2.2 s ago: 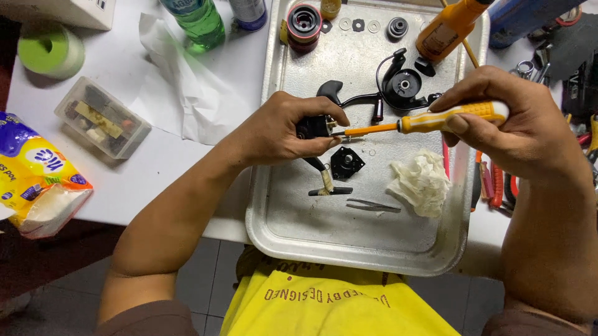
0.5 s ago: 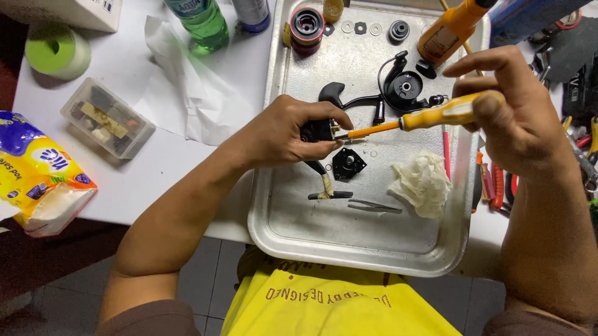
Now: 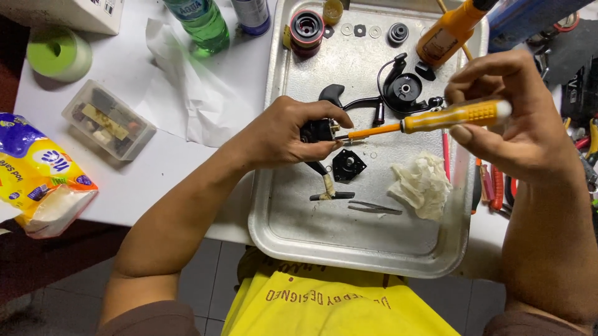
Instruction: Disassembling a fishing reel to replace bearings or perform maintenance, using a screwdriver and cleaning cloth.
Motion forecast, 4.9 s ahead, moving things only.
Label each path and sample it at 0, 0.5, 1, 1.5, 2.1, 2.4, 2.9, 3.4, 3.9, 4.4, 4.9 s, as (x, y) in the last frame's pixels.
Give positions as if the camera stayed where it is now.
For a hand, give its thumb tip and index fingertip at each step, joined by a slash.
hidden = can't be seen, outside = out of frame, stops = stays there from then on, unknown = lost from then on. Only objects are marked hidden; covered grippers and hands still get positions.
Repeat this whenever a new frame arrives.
yellow-orange screwdriver: (424, 121) (424, 122) (425, 117) (425, 123) (422, 116) (446, 101) (429, 111) stops
left hand: (335, 147)/(348, 129) (338, 148)/(336, 128) (339, 148)/(343, 126) (339, 149)/(339, 130) (339, 151)/(338, 136) (341, 149)/(338, 137) (339, 154)/(343, 141) (340, 156)/(343, 142) (338, 149)/(340, 137) (338, 147)/(338, 140) (334, 135)/(339, 137)
right hand: (453, 130)/(462, 82) (468, 104)/(451, 87) (464, 119)/(462, 72) (455, 136)/(463, 84) (444, 125)/(458, 88) (472, 104)/(491, 78) (453, 114)/(465, 91) (460, 132)/(459, 89) (457, 125)/(451, 104) (489, 101)/(459, 79) (471, 106)/(464, 70)

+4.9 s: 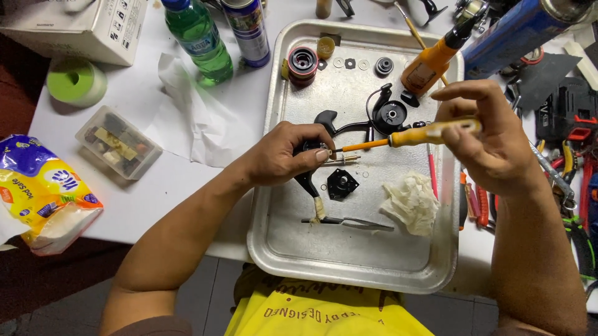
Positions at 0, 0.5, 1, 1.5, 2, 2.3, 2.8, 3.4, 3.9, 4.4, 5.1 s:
right hand: (446, 129)/(438, 99) (460, 126)/(439, 105) (442, 140)/(441, 106) (452, 122)/(429, 114) (446, 133)/(433, 108) (440, 134)/(436, 104) (456, 121)/(425, 119) (448, 118)/(425, 113) (458, 139)/(434, 104) (439, 147)/(440, 108) (441, 146)/(443, 123)

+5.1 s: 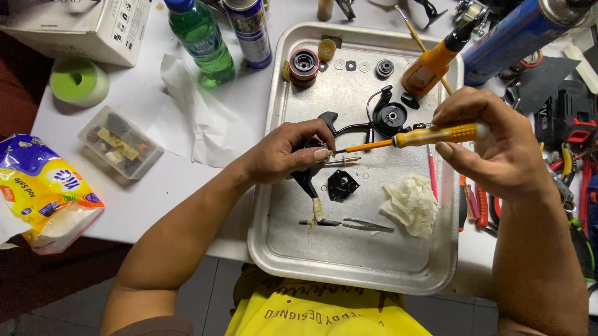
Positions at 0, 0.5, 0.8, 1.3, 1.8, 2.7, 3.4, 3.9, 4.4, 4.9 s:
right hand: (441, 147)/(443, 124) (446, 142)/(447, 120) (441, 141)/(444, 120) (446, 125)/(439, 116) (445, 129)/(441, 110) (441, 148)/(430, 138) (446, 116)/(425, 107) (449, 127)/(436, 99) (446, 141)/(450, 127) (434, 143)/(437, 127)

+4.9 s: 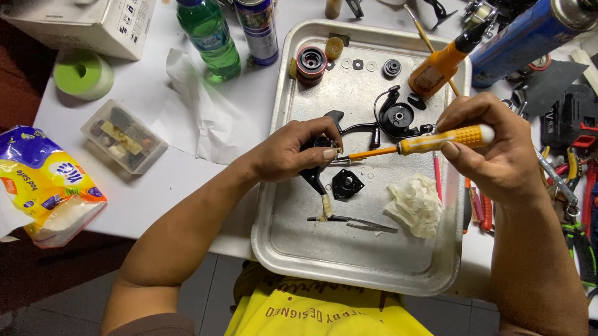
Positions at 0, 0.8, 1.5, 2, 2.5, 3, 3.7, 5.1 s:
right hand: (444, 144)/(447, 128) (469, 137)/(444, 115) (457, 129)/(437, 122) (440, 149)/(447, 107) (453, 125)/(429, 119) (448, 150)/(439, 112) (446, 159)/(447, 121) (462, 133)/(448, 121)

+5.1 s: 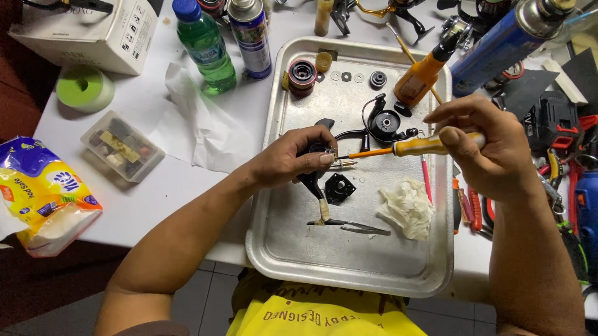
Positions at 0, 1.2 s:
right hand: (444, 130)/(431, 120) (433, 154)/(432, 127)

